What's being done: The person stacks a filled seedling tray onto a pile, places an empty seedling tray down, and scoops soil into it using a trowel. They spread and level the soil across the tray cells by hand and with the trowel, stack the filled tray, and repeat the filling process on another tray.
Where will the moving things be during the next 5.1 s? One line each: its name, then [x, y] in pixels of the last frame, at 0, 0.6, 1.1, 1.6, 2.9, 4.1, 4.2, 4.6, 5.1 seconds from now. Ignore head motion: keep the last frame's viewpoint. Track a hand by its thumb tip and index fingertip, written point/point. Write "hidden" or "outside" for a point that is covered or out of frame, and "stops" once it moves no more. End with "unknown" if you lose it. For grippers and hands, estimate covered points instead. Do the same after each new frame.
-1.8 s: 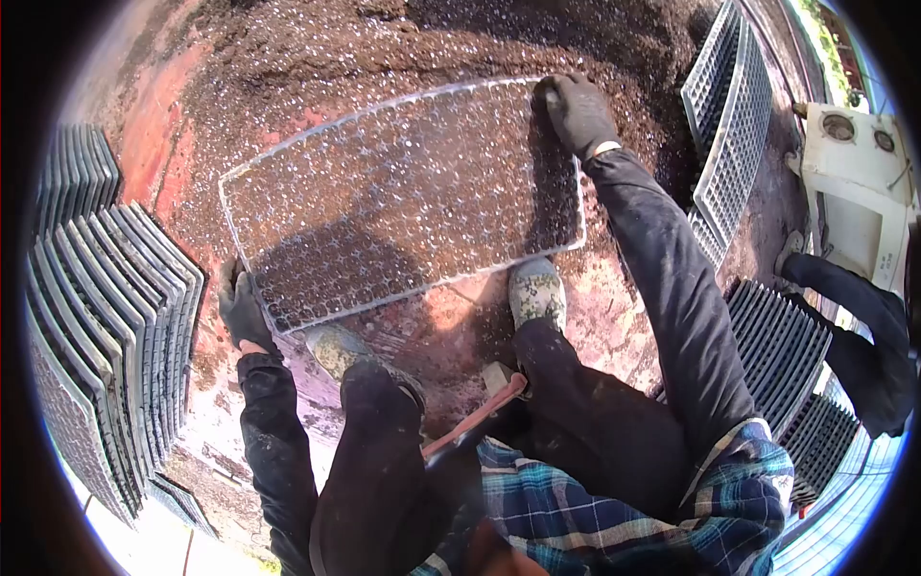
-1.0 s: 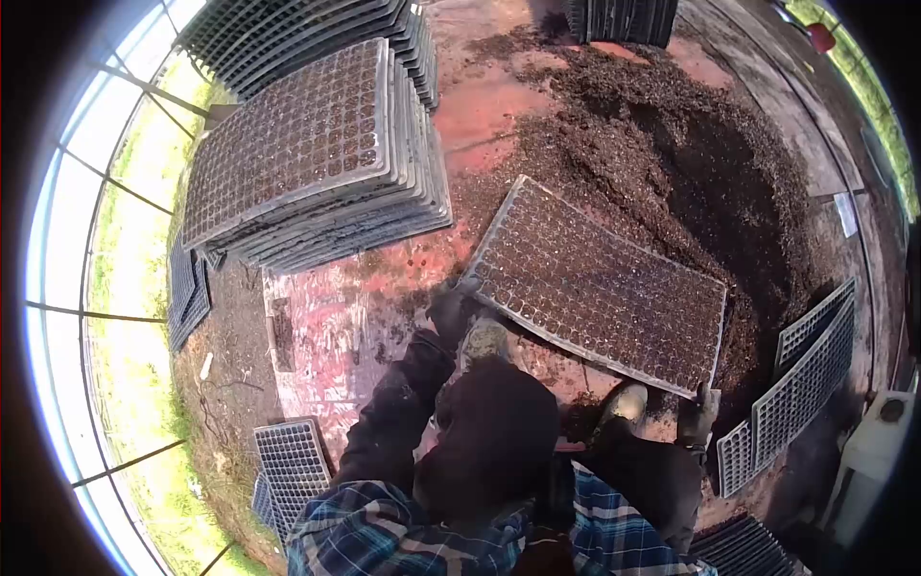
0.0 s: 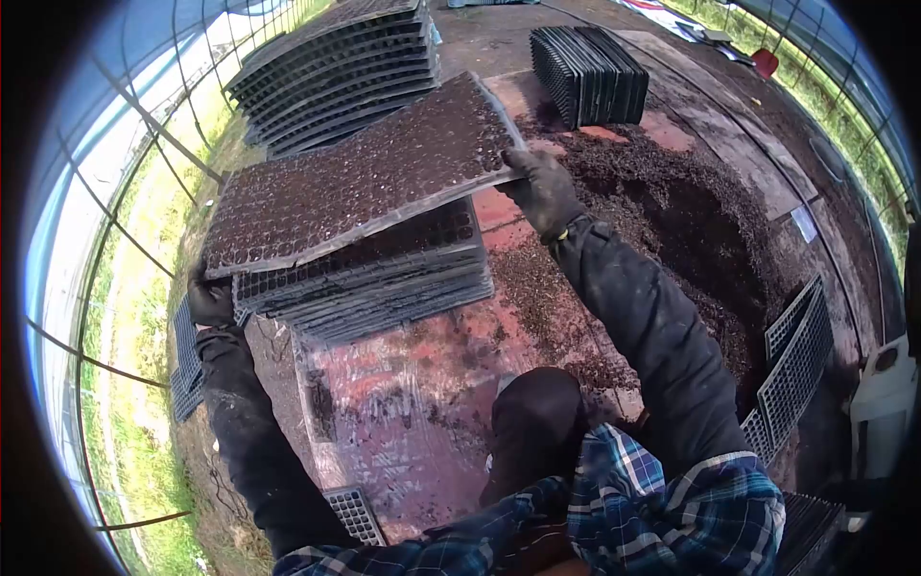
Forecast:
soil-filled seedling tray: [357, 176] [350, 204] [377, 193] stops
gray plastic seedling tray: [796, 370] [796, 370] [796, 370] [796, 370] [647, 261] [586, 331] stops
flat metal trowel: [723, 415] [723, 415] [723, 415] [723, 415] [723, 415] [734, 399] [739, 383] [727, 349] [696, 282]
left hand: [201, 262]/[210, 247] [231, 285]/[216, 288] [395, 202]/[374, 181] [460, 187]/[446, 150] [702, 233]/[695, 240] [567, 307]/[573, 307] stops
right hand: [513, 152]/[512, 156] [468, 204]/[478, 211] [624, 237]/[624, 239] [772, 409]/[757, 407] [743, 373]/[732, 371] [741, 378]/[749, 378] [738, 364]/[742, 373] [723, 333]/[732, 340] [699, 275]/[703, 270]

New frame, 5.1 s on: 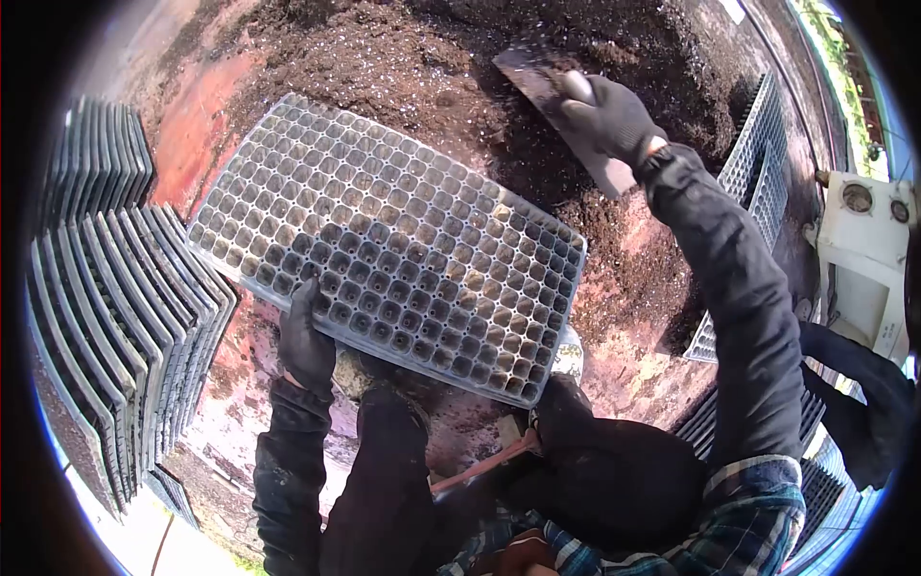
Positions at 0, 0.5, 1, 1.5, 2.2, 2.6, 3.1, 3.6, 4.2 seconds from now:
gray plastic seedling tray: [391, 245] [395, 242] [393, 246] [389, 256] [414, 248] [420, 239] [422, 249] [448, 243] [460, 234]
flat metal trowel: [566, 118] [611, 183] [581, 122] [495, 151] [711, 99] [642, 158] [580, 182] [623, 172] [573, 180]
left hand: [307, 307]/[314, 283] [322, 312]/[316, 285] [319, 312]/[314, 281] [324, 307]/[324, 280] [354, 319]/[350, 289] [349, 293]/[372, 287] [368, 307]/[391, 303] [421, 325]/[441, 324] [430, 318]/[447, 334]
right hand: [569, 109]/[576, 91] [620, 193]/[625, 179] [565, 125]/[583, 120] [450, 185]/[462, 183] [679, 101]/[691, 90] [593, 151]/[597, 139] [526, 212]/[522, 206] [602, 214]/[609, 189] [573, 219]/[567, 206]

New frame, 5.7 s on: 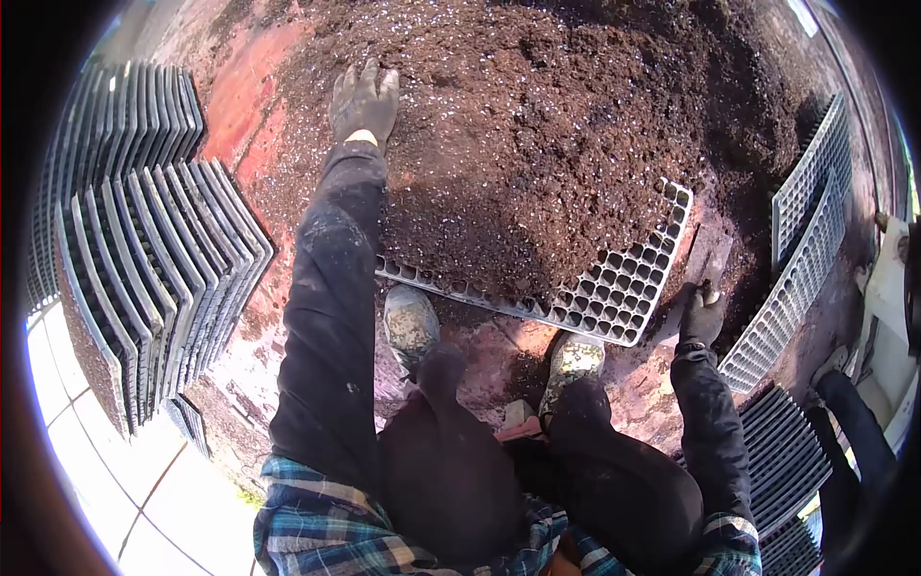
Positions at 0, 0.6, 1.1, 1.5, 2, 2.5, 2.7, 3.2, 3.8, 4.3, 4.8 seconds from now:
left hand: [396, 76]/[371, 59] [324, 155]/[310, 132] [299, 150]/[299, 141] [321, 176]/[289, 158] [331, 126]/[332, 110] [454, 265]/[431, 218] [386, 235]/[378, 207] [405, 213]/[393, 171] [452, 258]/[440, 195] [593, 339]/[624, 306] [509, 303]/[537, 286]

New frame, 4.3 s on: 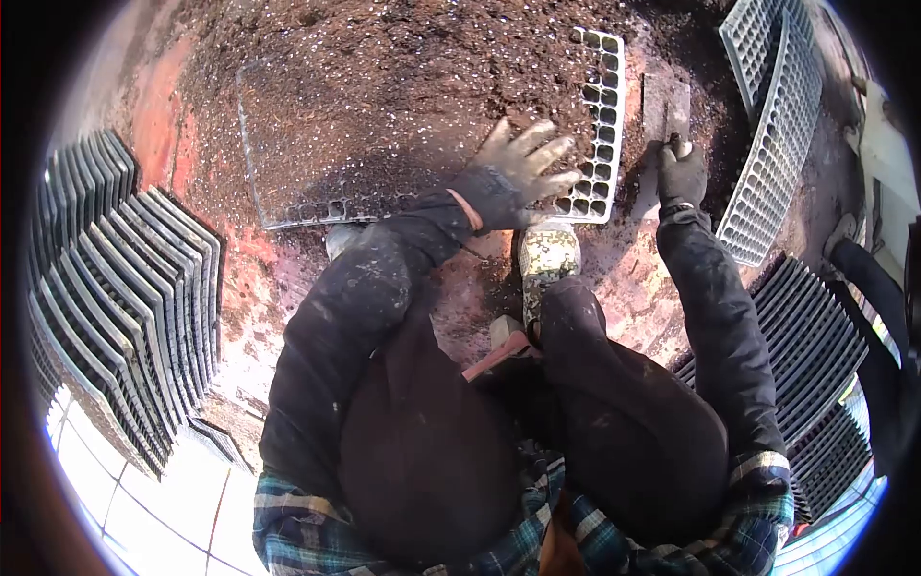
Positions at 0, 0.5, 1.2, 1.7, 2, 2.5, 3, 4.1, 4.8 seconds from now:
left hand: [549, 220]/[575, 175] [440, 205]/[463, 177] [568, 209]/[596, 159] [633, 84]/[647, 50] [638, 148]/[647, 100] [563, 106]/[576, 54] [636, 135]/[642, 107] [579, 225]/[600, 222] [279, 192]/[257, 172]

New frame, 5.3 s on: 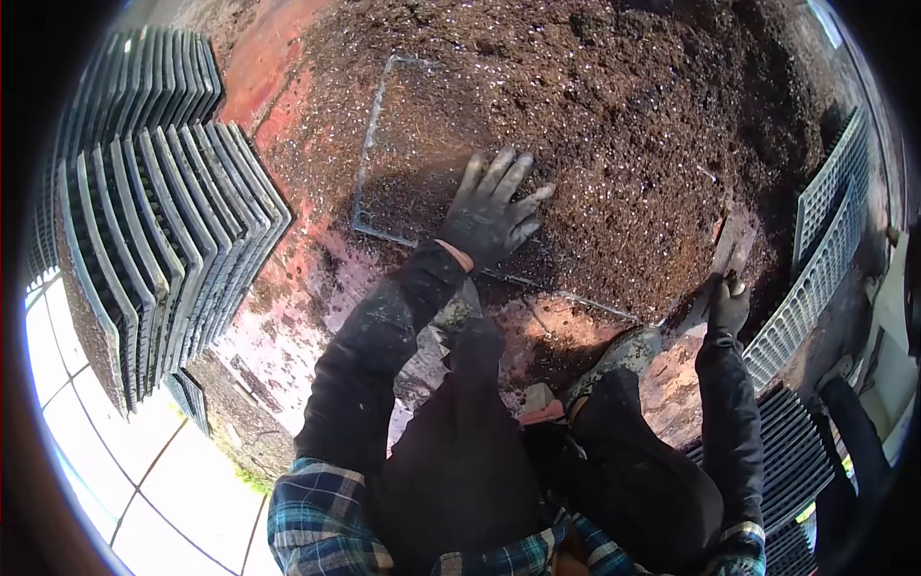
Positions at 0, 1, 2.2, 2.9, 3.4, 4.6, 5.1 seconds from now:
gray plastic seedling tray: [535, 187] [535, 187] [542, 216] [545, 192] [557, 195] [539, 190] [550, 182]
flat metal trowel: [725, 274] [726, 271] [400, 263] [711, 199] [490, 288] [696, 237] [542, 177]
left hand: [535, 220]/[541, 180] [358, 214]/[335, 197] [380, 287]/[385, 270] [378, 286]/[385, 274] [377, 279]/[388, 271] stops
right hand: [724, 279]/[730, 283] [722, 282]/[727, 281] [407, 244]/[417, 252] [720, 204]/[719, 211] [509, 284]/[516, 282] [690, 245]/[712, 242] [535, 208]/[562, 190]

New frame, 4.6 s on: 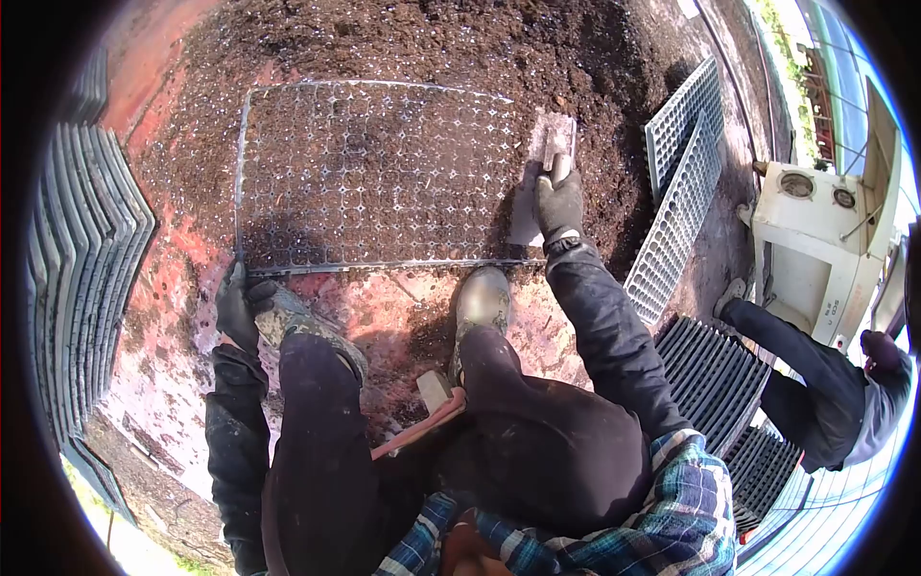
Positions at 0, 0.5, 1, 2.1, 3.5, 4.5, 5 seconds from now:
gray plastic seedling tray: [389, 173] [390, 164] [385, 169] [393, 166] [381, 190] [352, 197] [357, 195]
flat metal trowel: [547, 173] [366, 132] [428, 123] [276, 239] [581, 270] [530, 234] [530, 234]
left hand: [237, 264]/[247, 257] [238, 264]/[247, 258] [236, 266]/[243, 257] [232, 272]/[251, 264] [207, 299]/[221, 286] [198, 187]/[192, 167] [198, 176]/[189, 155]
right hand: [542, 180]/[564, 176] [383, 159]/[407, 140] [451, 140]/[470, 128] [300, 214]/[294, 204] [599, 269]/[600, 259] [454, 100]/[464, 77] [188, 151]/[190, 121]

